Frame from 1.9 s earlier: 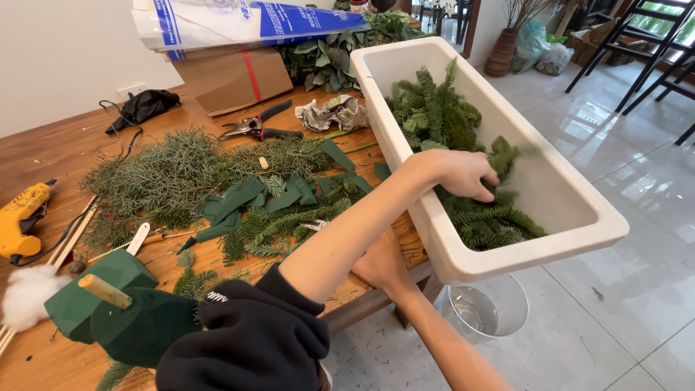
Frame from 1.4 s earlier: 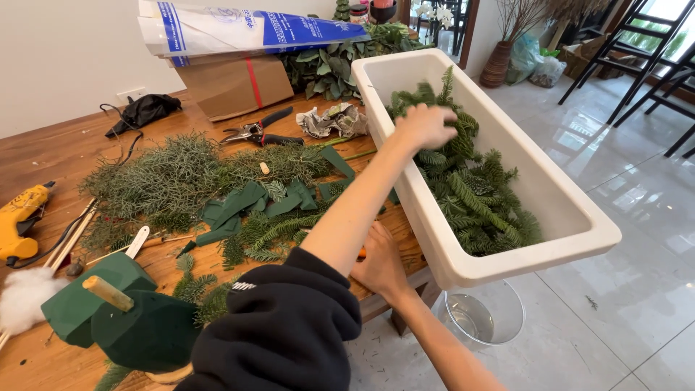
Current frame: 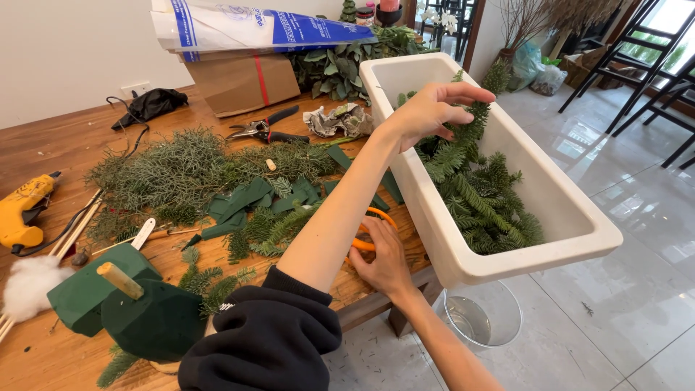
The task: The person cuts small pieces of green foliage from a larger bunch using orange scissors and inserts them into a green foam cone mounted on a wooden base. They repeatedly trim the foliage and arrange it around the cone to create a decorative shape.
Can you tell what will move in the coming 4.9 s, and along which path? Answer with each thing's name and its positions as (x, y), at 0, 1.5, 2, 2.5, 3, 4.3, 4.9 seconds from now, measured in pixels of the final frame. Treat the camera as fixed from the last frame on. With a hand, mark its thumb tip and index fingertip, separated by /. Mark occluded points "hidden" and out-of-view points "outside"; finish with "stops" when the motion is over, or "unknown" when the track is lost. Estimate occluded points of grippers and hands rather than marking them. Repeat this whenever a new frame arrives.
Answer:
orange scissors: (366, 231) (365, 236) (414, 346) outside outside outside outside
narrow fir sprig: (463, 136) outside outside outside outside outside (459, 376)
left hand: (470, 117)/(495, 95) (331, 285)/(340, 280) (383, 371)/(387, 367) (378, 383)/(376, 383) outside outside (444, 374)/(448, 386)
right hand: (354, 245)/(354, 220) (360, 246)/(365, 220) (413, 336)/(410, 328) outside outside outside (475, 382)/outside

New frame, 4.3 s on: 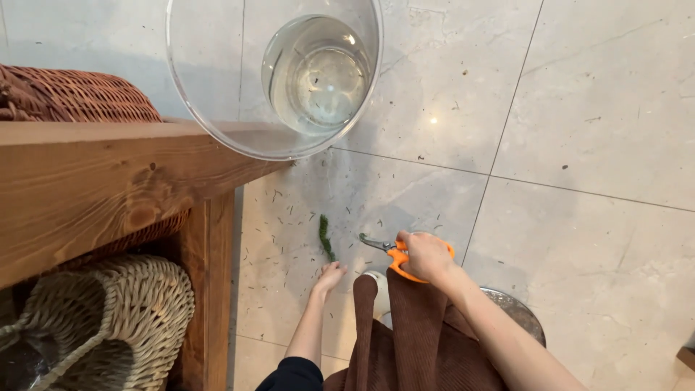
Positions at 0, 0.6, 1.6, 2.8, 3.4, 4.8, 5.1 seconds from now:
orange scissors: (400, 255) (385, 296) hidden hidden hidden hidden hidden
narrow fir sprig: (325, 237) (308, 298) hidden hidden hidden hidden hidden
left hand: (346, 267)/(338, 262) outside/(305, 343) unknown
right hand: (404, 267)/(401, 245) (340, 279)/(356, 277) unknown

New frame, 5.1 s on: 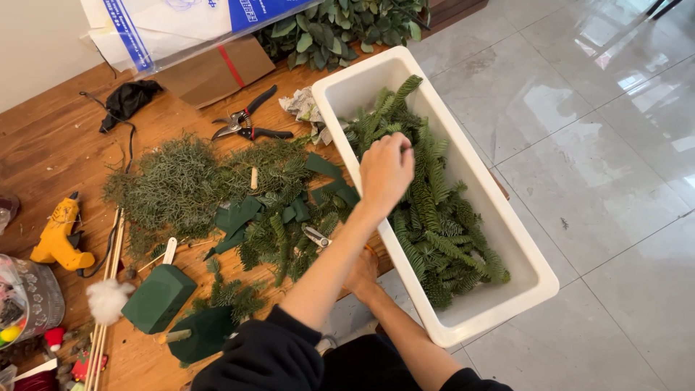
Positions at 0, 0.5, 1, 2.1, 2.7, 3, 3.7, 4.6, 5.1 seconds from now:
orange scissors: (329, 245) (326, 249) (340, 261) (274, 368) (284, 346) (305, 340) (343, 306) (316, 342) (315, 336)
forked fir sprig: hidden (419, 145) (281, 265) outside outside outside (274, 264) (290, 301) (294, 291)
left hand: (410, 154)/(409, 152) (424, 163)/(416, 161) (288, 295)/(293, 285) outside/(216, 384) (217, 389)/(215, 374) outside/(233, 360) (238, 258)/(238, 247) (271, 296)/(270, 287) (277, 285)/(277, 279)
right hand: (337, 265)/(343, 263) (347, 259)/(353, 250) (336, 264)/(339, 240) (247, 382)/(255, 354) (248, 347)/(271, 334) (279, 327)/(289, 334) (342, 285)/(323, 298) (285, 341)/(303, 337) (285, 320)/(304, 334)

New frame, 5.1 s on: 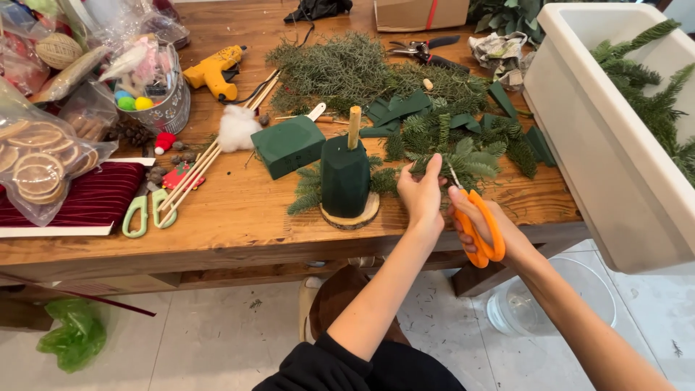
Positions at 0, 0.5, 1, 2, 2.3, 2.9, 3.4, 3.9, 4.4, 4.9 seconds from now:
orange scissors: (475, 220) (516, 207) (540, 199) (524, 177) (521, 202) (505, 210) (497, 203) (497, 192) (507, 190) (502, 186)
forked fir sprig: (465, 162) (461, 173) (474, 162) (494, 137) (458, 124) (464, 128) (451, 130) (443, 127) (447, 119) (448, 120)
left hand: (438, 156)/(427, 163) (429, 136)/(422, 125) (472, 171)/(460, 160) (493, 151)/(474, 126) (455, 129)/(438, 122) (462, 141)/(449, 129) (449, 142)/(436, 136) (440, 138)/(427, 136) (448, 132)/(439, 127) (450, 134)/(441, 129)
right hand: (448, 185)/(452, 220) (514, 164)/(488, 194) (522, 172)/(514, 195) (495, 166)/(512, 157) (492, 196)/(503, 195) (474, 205)/(500, 211) (464, 195)/(494, 208) (465, 186)/(489, 201) (481, 162)/(486, 209) (479, 157)/(484, 202)

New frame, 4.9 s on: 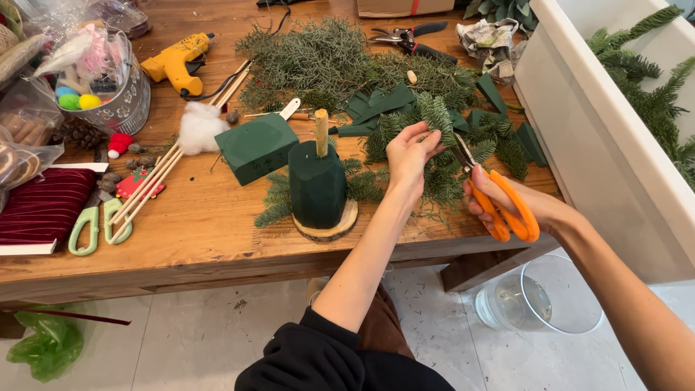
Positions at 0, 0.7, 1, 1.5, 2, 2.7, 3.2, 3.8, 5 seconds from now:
forked fir sprig: (435, 116) (434, 115) (432, 113) (434, 114) (432, 113) (424, 106) (453, 157) (372, 229) (367, 226)
left hand: (438, 132)/(428, 125) (435, 129)/(424, 124) (431, 127)/(422, 122) (433, 127)/(425, 122) (432, 129)/(422, 123) (423, 119)/(411, 112) (460, 164)/(471, 165) (226, 211)/(231, 199) (290, 169)/(281, 148)
right hand: (469, 161)/(473, 208) (465, 152)/(468, 199) (467, 150)/(463, 198) (472, 153)/(467, 196) (460, 158)/(468, 189) (465, 175)/(478, 196) (459, 167)/(459, 162) (372, 223)/(372, 225) (354, 212)/(361, 219)

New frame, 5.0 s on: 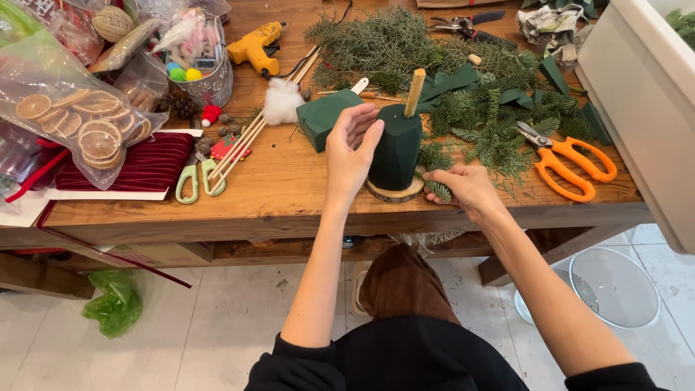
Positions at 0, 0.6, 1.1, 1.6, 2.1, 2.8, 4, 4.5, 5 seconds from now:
orange scissors: (566, 160) (566, 160) (566, 160) (566, 160) (566, 160) (566, 160) (566, 160) (558, 159) (586, 143)
green foam cone on wooden base: (395, 150) (395, 150) (395, 150) (395, 150) (395, 150) (395, 150) (395, 144) (404, 134) (404, 134)
forked fir sprig: (438, 188) (434, 184) (426, 182) (430, 176) (445, 178) (443, 155) stops
left hand: (383, 123)/(374, 106) (389, 126)/(374, 110) (392, 126)/(375, 108) (388, 126)/(367, 104) (445, 191)/(439, 167) (434, 198)/(433, 186) (413, 151)/(385, 105) (420, 133)/(428, 125) (496, 190)/(502, 181)
right hand: (425, 175)/(431, 182) (419, 170)/(425, 176) (419, 168)/(424, 175) (440, 161)/(447, 173) (447, 153)/(444, 155) (457, 155)/(450, 154) (605, 165)/(595, 157) (564, 180)/(576, 145) (580, 154)/(592, 124)

